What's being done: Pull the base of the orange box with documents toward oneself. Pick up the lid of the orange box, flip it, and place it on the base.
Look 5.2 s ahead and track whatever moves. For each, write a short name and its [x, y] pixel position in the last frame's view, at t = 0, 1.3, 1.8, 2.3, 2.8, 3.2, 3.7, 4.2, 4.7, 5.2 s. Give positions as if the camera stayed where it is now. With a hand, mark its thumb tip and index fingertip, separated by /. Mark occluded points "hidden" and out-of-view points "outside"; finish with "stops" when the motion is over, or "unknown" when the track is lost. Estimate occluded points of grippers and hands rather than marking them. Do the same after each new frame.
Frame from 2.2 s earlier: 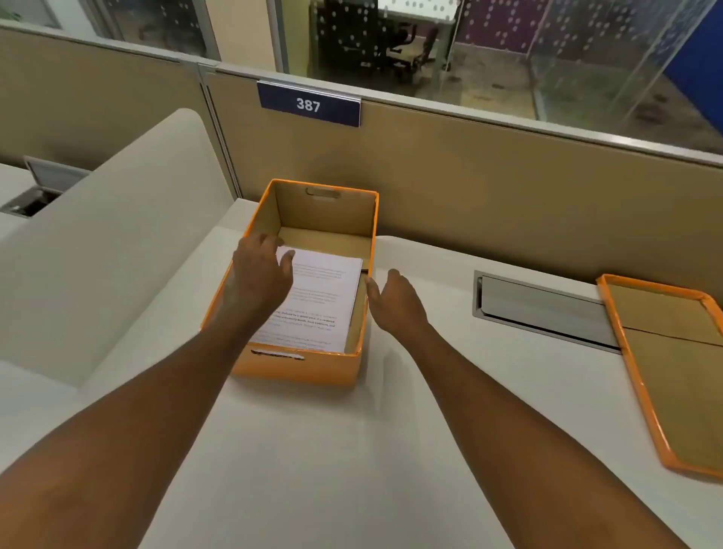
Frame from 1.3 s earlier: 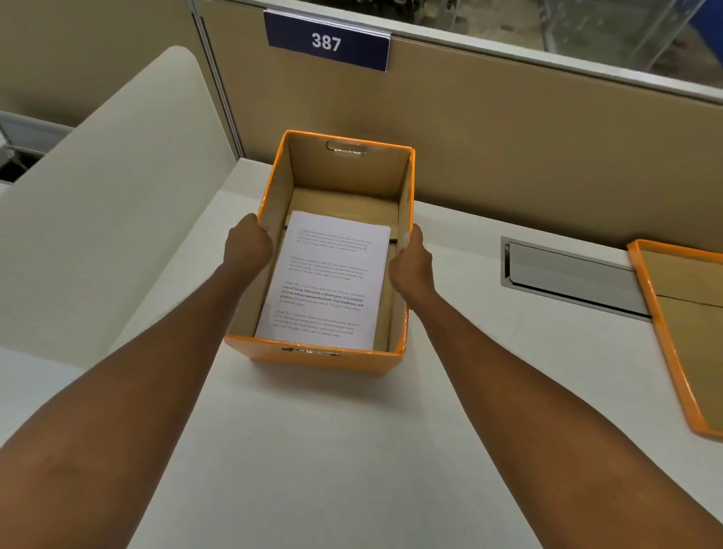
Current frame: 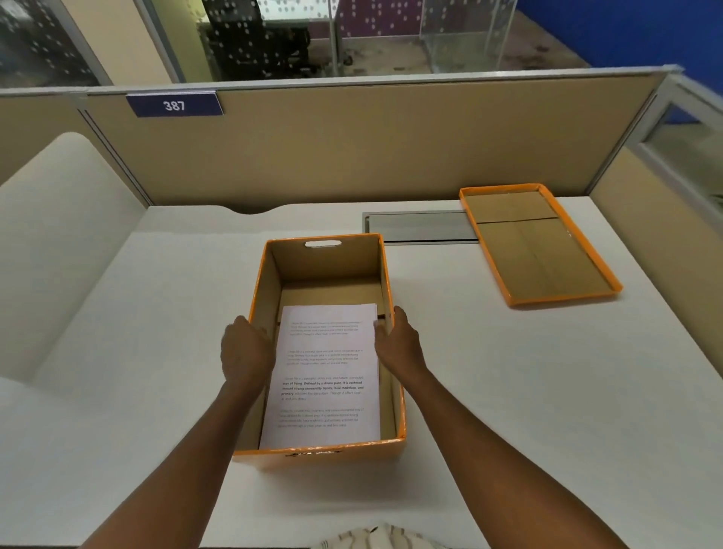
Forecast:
orange box base with documents: [325, 349] [297, 318] stops
orange box lid: [537, 243] [523, 258] [522, 264] [488, 257] [460, 252] [417, 225] [327, 157] [333, 250] [337, 297] [335, 306]
left hand: [258, 332]/[248, 332] [498, 256]/[484, 262] [495, 260]/[485, 267] [461, 239]/[452, 253] [405, 252]/[402, 269] [387, 215]/[359, 229] [411, 127]/[402, 178] [273, 251]/[286, 236] [264, 311]/[260, 308] [257, 320]/[256, 317]
right hand: [375, 323]/[394, 307] [582, 251]/[598, 257] [591, 260]/[598, 271] [580, 270]/[581, 279] [553, 262]/[565, 261] [514, 223]/[500, 220] [357, 214]/[358, 179] [410, 249]/[432, 252] [400, 308]/[405, 325] [391, 314]/[398, 330]

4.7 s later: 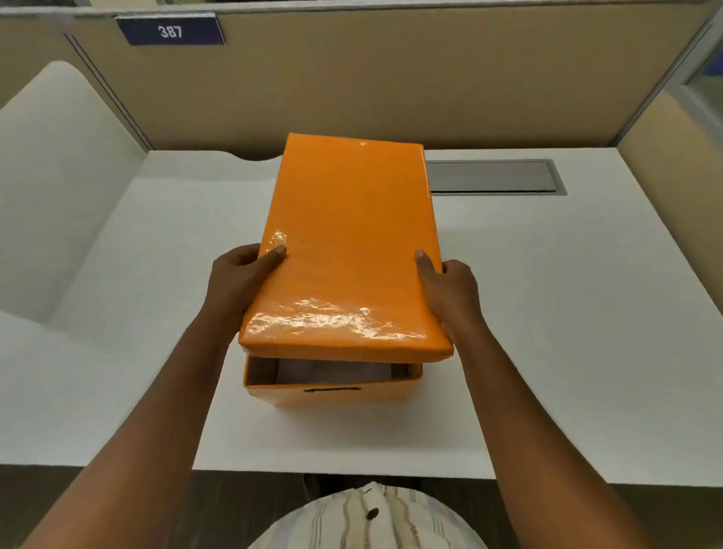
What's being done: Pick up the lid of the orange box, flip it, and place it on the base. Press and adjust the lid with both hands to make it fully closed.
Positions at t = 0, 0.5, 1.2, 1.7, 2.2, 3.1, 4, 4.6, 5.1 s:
orange box lid: [350, 243] [342, 252] [336, 273] [334, 272] [334, 270] [340, 269] [339, 265] [339, 268] [332, 262]
left hand: [281, 248]/[277, 247] [274, 259]/[272, 257] [256, 296]/[250, 285] [261, 290]/[259, 280] [252, 272]/[254, 273] [272, 201]/[279, 201] [272, 201]/[281, 200] [276, 203]/[268, 199] [261, 276]/[251, 265]
right hand: [421, 249]/[424, 269] [410, 256]/[416, 274] [407, 292]/[414, 303] [402, 290]/[410, 299] [396, 279]/[428, 264] [386, 197]/[402, 182] [388, 190]/[407, 179] [389, 193]/[407, 184] [395, 269]/[413, 250]

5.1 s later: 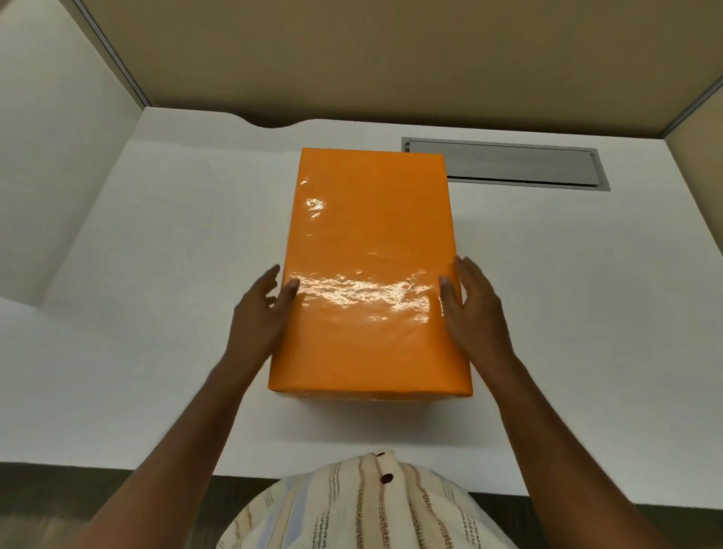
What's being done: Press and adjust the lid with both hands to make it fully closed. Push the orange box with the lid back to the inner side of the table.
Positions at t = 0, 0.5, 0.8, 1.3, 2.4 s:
orange box base with documents: [371, 401] [370, 404] [371, 407] [380, 407] [159, 236]
orange box lid: [372, 266] [373, 269] [374, 272] [379, 274] [146, 117]
left hand: [292, 279]/[277, 263] [301, 303]/[284, 276] [300, 304]/[283, 279] [284, 351]/[278, 325] [65, 184]/[65, 176]
right hand: [444, 279]/[461, 256] [435, 309]/[459, 275] [437, 309]/[459, 276] [464, 322]/[463, 297] [220, 158]/[240, 150]

